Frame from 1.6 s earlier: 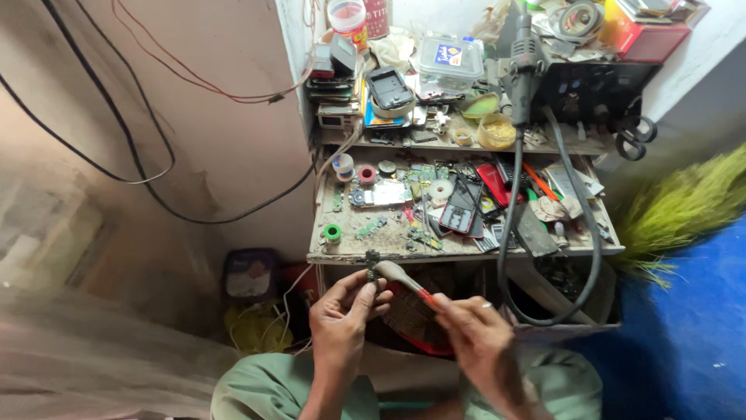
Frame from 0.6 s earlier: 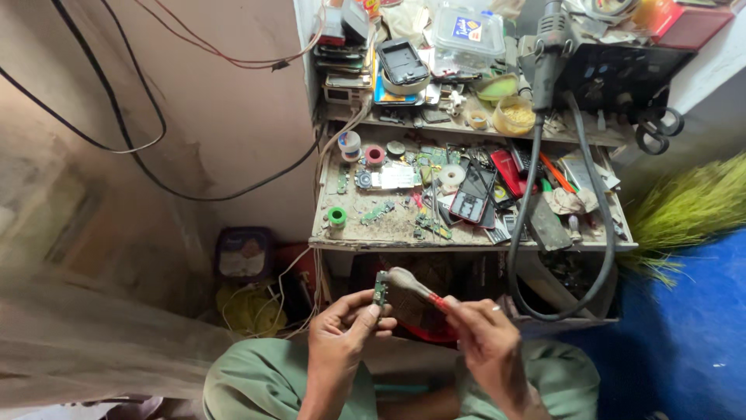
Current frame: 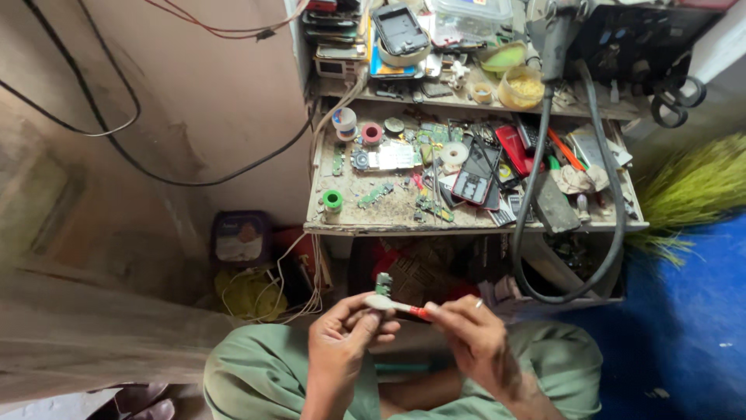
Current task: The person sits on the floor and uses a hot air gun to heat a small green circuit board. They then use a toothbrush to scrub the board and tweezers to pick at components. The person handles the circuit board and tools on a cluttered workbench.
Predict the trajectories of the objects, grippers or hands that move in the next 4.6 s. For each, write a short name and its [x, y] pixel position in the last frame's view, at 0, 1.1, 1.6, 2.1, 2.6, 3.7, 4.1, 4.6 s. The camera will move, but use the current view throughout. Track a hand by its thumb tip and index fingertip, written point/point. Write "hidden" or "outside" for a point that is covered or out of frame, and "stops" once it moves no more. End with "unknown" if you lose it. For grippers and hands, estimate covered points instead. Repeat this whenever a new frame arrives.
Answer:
small green circuit board: [382, 288] [381, 292] [390, 218] [385, 189] [382, 197] [356, 190] [375, 200] [384, 190]
red and white toothbrush: [420, 312] [432, 310] [521, 165] [506, 154] stops
metal tweezers: [436, 182] [436, 182] [436, 182] [436, 182] [435, 170] [407, 184] [387, 177] [437, 201]
left hand: [372, 310]/[378, 294] [372, 312]/[377, 294] [379, 231]/[374, 225] [380, 207]/[374, 197] [385, 210]/[374, 201] [356, 209]/[342, 199] [377, 213]/[365, 202] [384, 211]/[376, 201]
right hand: [451, 315]/[438, 298] [470, 313]/[451, 296] [524, 188]/[525, 173] [453, 190]/[461, 187] [434, 182]/[448, 188] [404, 187]/[403, 178] [387, 177]/[389, 169] [447, 178]/[424, 191]

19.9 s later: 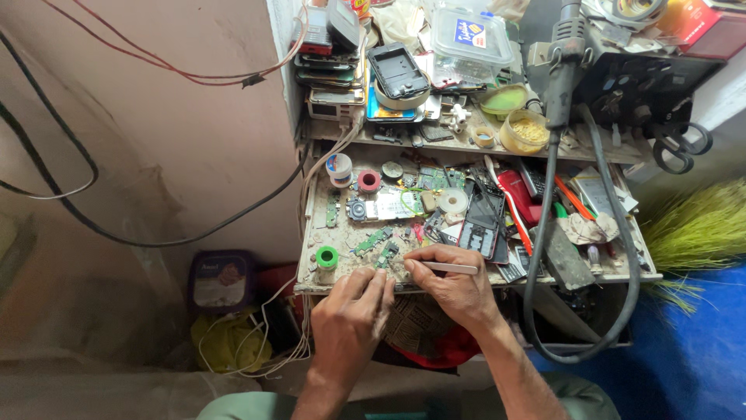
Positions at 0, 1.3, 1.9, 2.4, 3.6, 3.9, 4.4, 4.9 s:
metal tweezers: [439, 266] [440, 266] [438, 268] [438, 267] [446, 262] [446, 263] [451, 248] [517, 222]
left hand: [392, 284]/[382, 272] [391, 283]/[381, 272] [391, 284]/[382, 272] [391, 284]/[381, 272] [390, 284]/[380, 272] [390, 284]/[381, 271] [388, 299]/[374, 277] [356, 364]/[351, 354]
right hand: [410, 265]/[407, 258] [410, 266]/[407, 259] [409, 267]/[406, 261] [409, 266]/[406, 260] [416, 263]/[413, 254] [416, 264]/[416, 249] [426, 252]/[422, 240] [496, 222]/[487, 212]

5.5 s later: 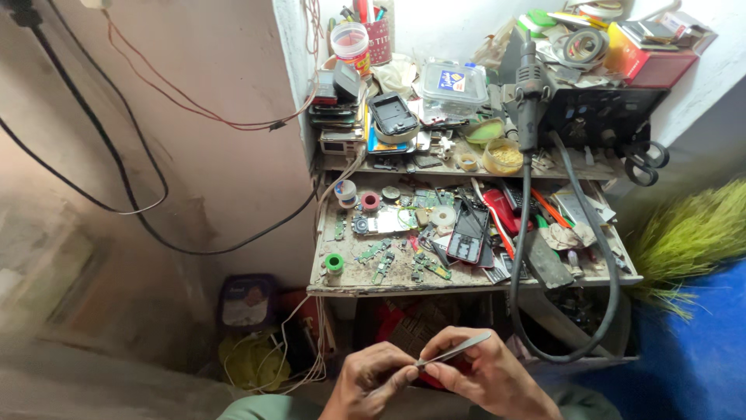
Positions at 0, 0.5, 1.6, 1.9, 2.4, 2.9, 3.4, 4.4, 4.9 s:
metal tweezers: [453, 350] [478, 208] [422, 172] [422, 172] [427, 171] [423, 172] [429, 169] [412, 290] [412, 295]
left hand: [413, 371]/[413, 362] [401, 320]/[392, 321] [400, 194]/[381, 183] [399, 196]/[381, 183] [396, 199]/[380, 184] [395, 198]/[379, 183] [395, 198]/[379, 182] [383, 287]/[373, 271] [383, 286]/[372, 270]
right hand: [432, 370]/[430, 361] [457, 213]/[455, 205] [403, 175]/[405, 175] [403, 176]/[405, 175] [407, 174]/[409, 174] [402, 175]/[404, 176] [409, 171]/[410, 172] [401, 287]/[401, 277] [405, 295]/[398, 279]

